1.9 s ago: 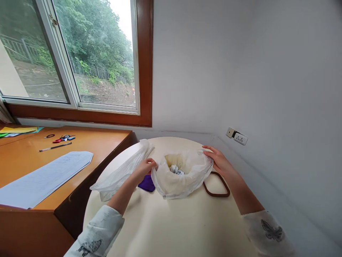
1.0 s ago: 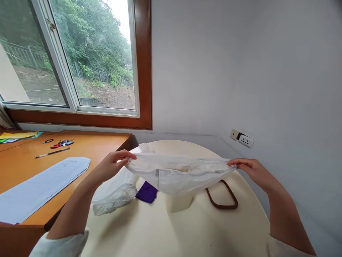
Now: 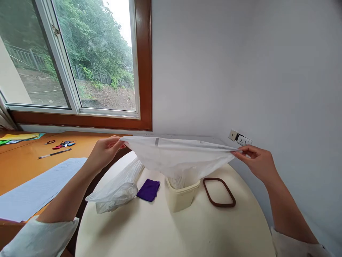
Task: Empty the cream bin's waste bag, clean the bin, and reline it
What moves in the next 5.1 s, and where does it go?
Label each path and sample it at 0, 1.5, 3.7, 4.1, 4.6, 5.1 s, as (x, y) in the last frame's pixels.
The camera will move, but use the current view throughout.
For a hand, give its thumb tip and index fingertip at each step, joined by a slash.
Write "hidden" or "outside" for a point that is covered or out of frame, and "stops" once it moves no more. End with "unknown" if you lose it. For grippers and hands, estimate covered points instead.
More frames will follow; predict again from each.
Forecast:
white plastic bag of waste: (180, 158) (183, 149) hidden (155, 152) (164, 175) (171, 181)
small cream bin: (181, 194) (181, 194) (176, 159) (177, 157) hidden hidden
left hand: (127, 141)/(127, 145) (196, 128)/(191, 129) unknown
right hand: (233, 153)/(237, 153) (190, 87)/(194, 91) (175, 157)/(182, 150) (178, 148)/(181, 141) (184, 173)/(184, 177) (183, 177)/(182, 152)

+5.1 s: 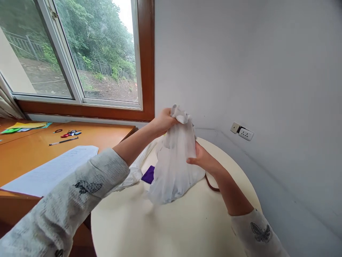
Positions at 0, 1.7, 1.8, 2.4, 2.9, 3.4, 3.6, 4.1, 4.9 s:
white plastic bag of waste: (173, 163) (179, 165) (180, 161) (174, 162) (170, 167) (172, 175) (172, 178) (172, 181) (174, 185)
right hand: (185, 159)/(184, 139) (183, 140)/(184, 140) (181, 140)/(181, 140) (214, 137)/(218, 136) (226, 137)/(228, 135) (183, 163)/(175, 153) (192, 160)/(187, 163) (198, 155)/(193, 155) (196, 162)/(190, 159)

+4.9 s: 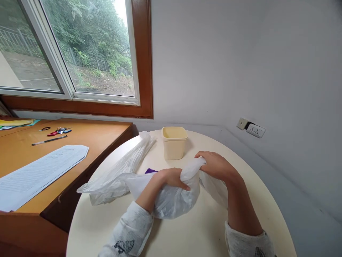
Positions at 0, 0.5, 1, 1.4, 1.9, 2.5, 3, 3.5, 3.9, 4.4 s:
white plastic bag of waste: (176, 196) (186, 183) (187, 177) (186, 180) (183, 182) (181, 187) (180, 188) (179, 190) (179, 194) (180, 179)
left hand: (189, 193)/(190, 180) (193, 173)/(195, 175) (182, 157)/(185, 160) (188, 164)/(178, 169) (188, 163)/(175, 169) (188, 159)/(176, 170) (188, 160)/(180, 175) (186, 157)/(180, 177) (189, 182)/(184, 183) (183, 170)/(179, 172)
right hand: (204, 166)/(196, 163) (213, 152)/(204, 142) (212, 151)/(203, 145) (212, 150)/(206, 145) (205, 157)/(201, 143) (192, 163)/(191, 160) (194, 156)/(191, 160) (188, 174)/(181, 155) (193, 168)/(188, 171) (210, 161)/(201, 160)

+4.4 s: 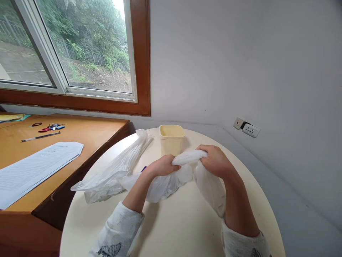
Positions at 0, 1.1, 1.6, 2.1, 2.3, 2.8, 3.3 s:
white plastic bag of waste: (176, 177) (178, 179) (183, 171) (195, 178) (198, 179) (192, 186) (183, 198)
left hand: (179, 168)/(176, 171) (182, 159)/(179, 164) (183, 160)/(182, 150) (186, 172)/(197, 168) (186, 175)/(200, 171) (183, 156)/(179, 136) (177, 140)/(166, 122)
right hand: (206, 160)/(198, 159) (210, 147)/(207, 148) unknown

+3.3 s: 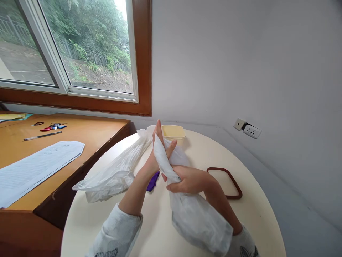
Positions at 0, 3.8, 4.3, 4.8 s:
white plastic bag of waste: (184, 198) (183, 184) (180, 179) (184, 172)
right hand: (170, 188)/(164, 185) (184, 168)/(187, 168) (190, 162)/(190, 163) (187, 161)/(187, 162)

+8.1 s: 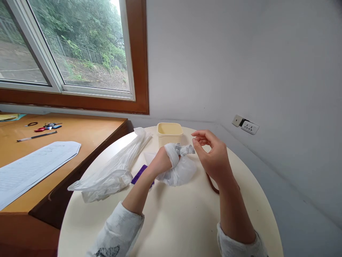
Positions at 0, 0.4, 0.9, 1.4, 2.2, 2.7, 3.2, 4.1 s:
left hand: (180, 156)/(179, 157) (177, 157)/(175, 158) (172, 159)/(175, 158) (170, 158)/(177, 157) (173, 157)/(180, 159) (183, 153)/(178, 158) (184, 147)/(182, 150) (179, 141)/(178, 150)
right hand: (195, 142)/(191, 138) (178, 153)/(179, 158) (175, 158)/(180, 158) (182, 154)/(183, 158) (185, 151)/(183, 154) (186, 149)/(184, 152) (184, 152)/(184, 157) (184, 148)/(179, 154)

